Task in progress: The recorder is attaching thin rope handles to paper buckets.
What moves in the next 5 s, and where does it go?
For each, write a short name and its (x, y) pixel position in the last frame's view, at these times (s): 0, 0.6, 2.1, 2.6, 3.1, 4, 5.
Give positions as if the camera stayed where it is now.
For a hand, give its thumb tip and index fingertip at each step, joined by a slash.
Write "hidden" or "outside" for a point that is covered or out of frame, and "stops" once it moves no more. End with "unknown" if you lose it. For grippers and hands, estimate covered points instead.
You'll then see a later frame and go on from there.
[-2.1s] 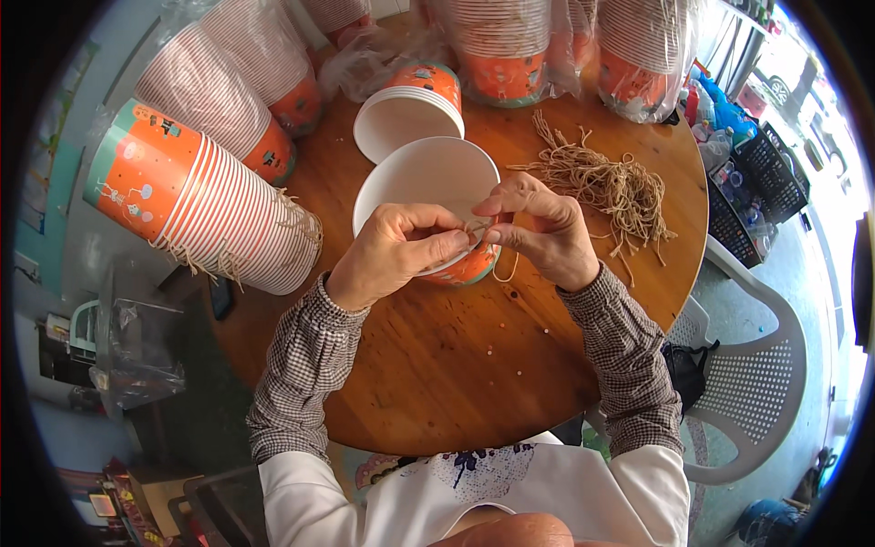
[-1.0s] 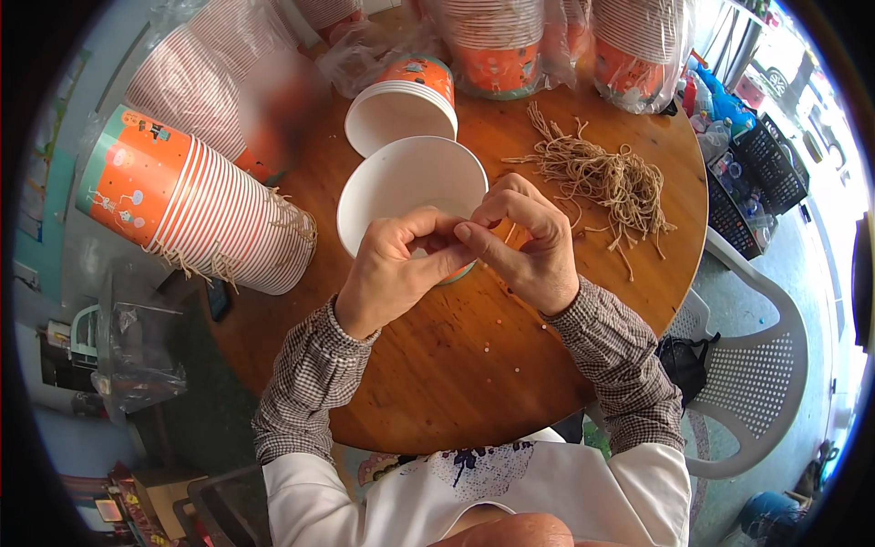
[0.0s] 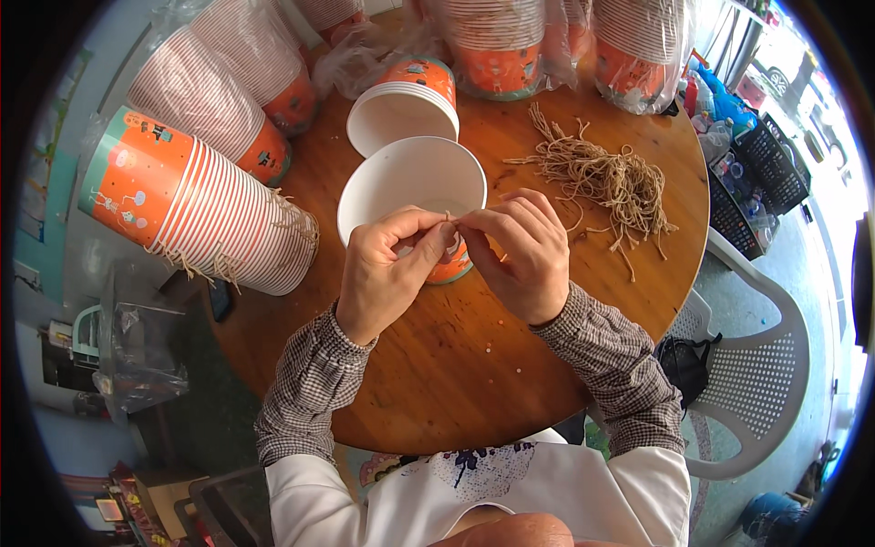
orange paper bucket with white interior: (413, 202) (417, 200) (425, 204) (425, 203) (424, 205) (427, 196) (428, 226)
thin tan rope piece: (455, 230) (456, 235) (478, 246) (487, 239) (494, 250) (528, 212) (477, 260)
left hand: (449, 227)/(456, 225) (445, 228)/(446, 217) (455, 234)/(457, 225) (453, 259)/(457, 250) (476, 225)/(474, 214) (460, 269)/(458, 265) (473, 281)/(468, 266)
right hand: (475, 231)/(473, 218) (467, 233)/(473, 224) (480, 215)/(480, 207) (489, 206)/(491, 206) (484, 212)/(482, 207) (603, 155)/(611, 156) (455, 205)/(462, 195)

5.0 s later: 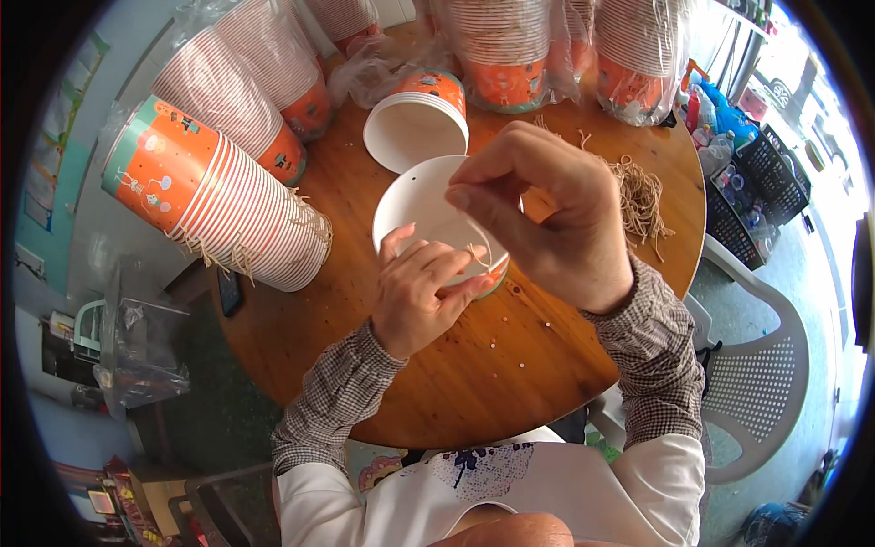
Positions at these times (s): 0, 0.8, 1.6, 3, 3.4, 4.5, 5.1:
orange paper bucket with white interior: (440, 222) (445, 239) (437, 243) (382, 210) (382, 210) (382, 210) (390, 215)
thin tan rope piece: (485, 249) (486, 234) (476, 233) (406, 196) (396, 220) (387, 219) (438, 170)
left hand: (481, 274)/(476, 259) (464, 288)/(445, 288) (402, 293)/(404, 294) (464, 229)/(467, 264) (463, 229)/(454, 242) (452, 227)/(448, 227) (445, 251)/(431, 211)
right hand: (469, 192)/(475, 184) (530, 175)/(541, 168) (561, 144)/(559, 134) (500, 192)/(482, 191) (470, 234)/(464, 231) (477, 226)/(476, 220) (490, 194)/(488, 194)

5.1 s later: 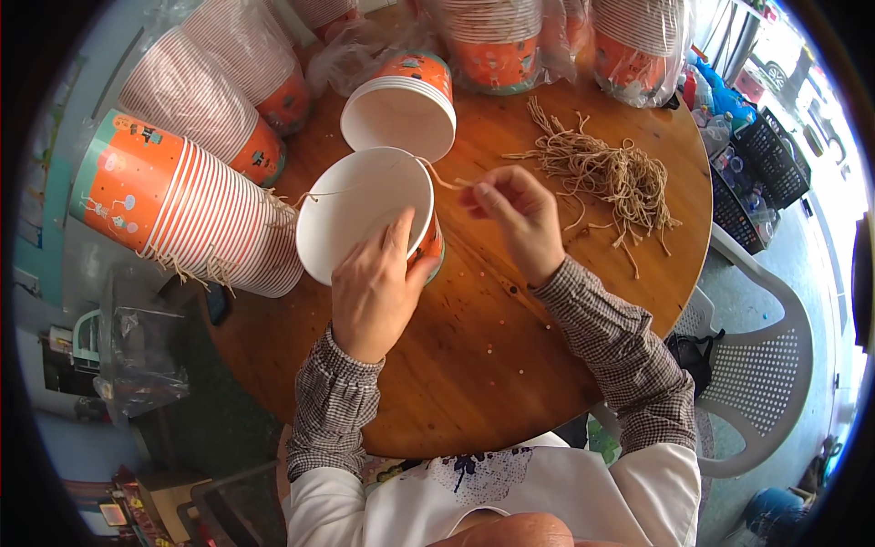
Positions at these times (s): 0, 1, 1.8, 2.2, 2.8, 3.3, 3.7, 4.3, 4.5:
orange paper bucket with white interior: (369, 216) (388, 206) (414, 201) (412, 203) (414, 197) (420, 199) (443, 204) (422, 195) (420, 197)
thin tan rope piece: (421, 161) (422, 150) (454, 167) (442, 183) (410, 181) (439, 192) (457, 177) (417, 183) (416, 185)
left hand: (432, 254)/(415, 210) (423, 242)/(417, 210) (434, 258)/(427, 248) (430, 257)/(428, 255) (439, 237)/(431, 226) (429, 232)/(427, 228) (464, 270)/(460, 267) (421, 229)/(428, 223) (433, 238)/(436, 230)
right hand: (482, 187)/(479, 186) (444, 238)/(449, 232) (475, 205)/(477, 194) (469, 212)/(472, 201) (454, 249)/(451, 232) (457, 248)/(455, 222) (471, 235)/(459, 219) (456, 259)/(453, 234) (461, 238)/(463, 228)

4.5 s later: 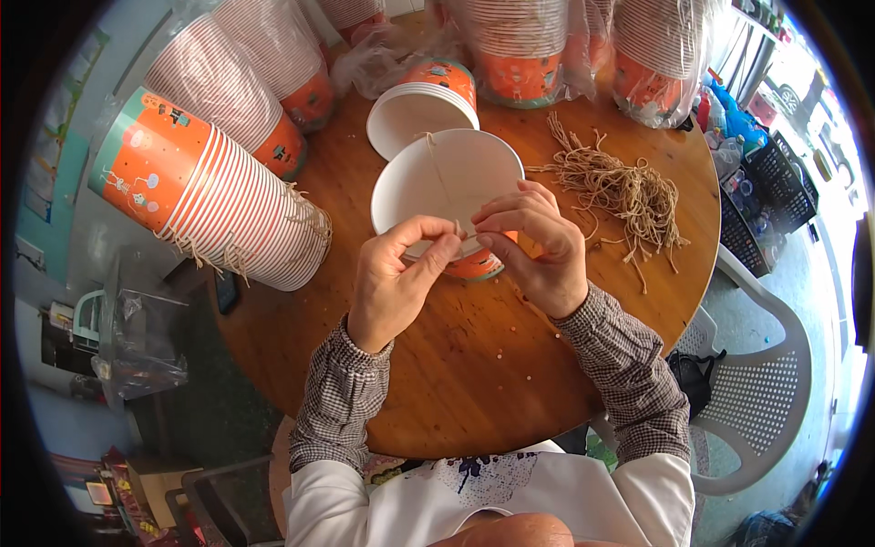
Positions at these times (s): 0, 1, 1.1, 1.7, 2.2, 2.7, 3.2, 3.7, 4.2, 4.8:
thin tan rope piece: (444, 189) (455, 195) (457, 194) (459, 195) (457, 197) (461, 196) (454, 198) (465, 197) (461, 202) (475, 207)
left hand: (457, 241)/(460, 234) (467, 256)/(474, 251) (463, 252)/(470, 248) (456, 239)/(455, 230) (451, 240)/(449, 231) (459, 247)/(464, 243) (444, 238)/(457, 237) (469, 248)/(473, 244) (462, 249)/(461, 246) (469, 264)/(469, 251)
right hand: (484, 243)/(486, 233) (481, 258)/(481, 242) (480, 253)/(481, 234) (480, 255)/(485, 241) (481, 258)/(483, 244) (486, 245)/(488, 230) (473, 265)/(478, 243) (485, 254)/(492, 244) (503, 256)/(506, 251) (517, 226)/(525, 218)

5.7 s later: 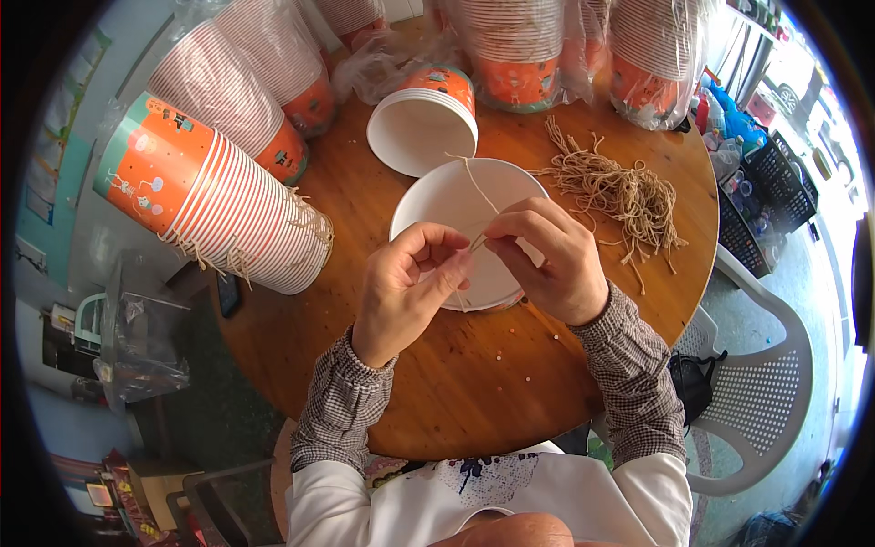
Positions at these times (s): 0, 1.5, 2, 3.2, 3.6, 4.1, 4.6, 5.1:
orange paper bucket with white interior: (469, 232) (498, 216) (503, 221) (485, 210) (482, 209) (455, 232) (448, 239) (411, 243)
thin tan rope piece: (489, 208) (548, 198) (559, 197) (516, 194) (498, 197) (484, 207) (479, 218) (482, 173)
left hand: (468, 255)/(466, 245) (492, 284)/(487, 267) (493, 280)/(487, 278) (486, 274)/(484, 264) (490, 271)/(480, 266) (449, 266)/(434, 262) (439, 310)/(451, 302) (347, 267)/(349, 256)
right hand: (498, 248)/(497, 231) (584, 165)/(587, 156) (598, 161)/(600, 154) (509, 267)/(513, 257) (504, 255)/(509, 243) (503, 268)/(505, 247) (470, 316)/(450, 271) (501, 254)/(499, 223)

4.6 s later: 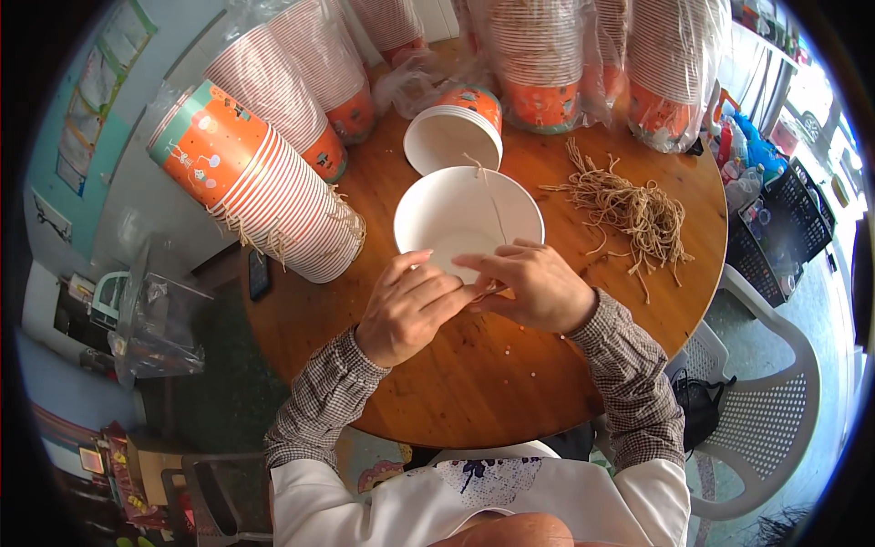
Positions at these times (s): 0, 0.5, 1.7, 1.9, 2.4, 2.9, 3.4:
orange paper bucket with white interior: (469, 232) (437, 231) (205, 130) (202, 138) (210, 137) (206, 146) (206, 146)
thin tan rope piece: (498, 219) (501, 178) hidden hidden hidden hidden hidden
left hand: (456, 297)/(468, 289) (380, 249)/(383, 238) (189, 190)/(196, 198) (150, 191)/(154, 186) (159, 144)/(149, 131) (416, 184)/(402, 160) (394, 260)/(394, 252)
right hand: (484, 307)/(469, 263) (515, 251)/(513, 222) (509, 266)/(498, 253) (504, 264)/(493, 251) (498, 267)/(489, 256) (516, 188)/(520, 171) (541, 187)/(544, 171)

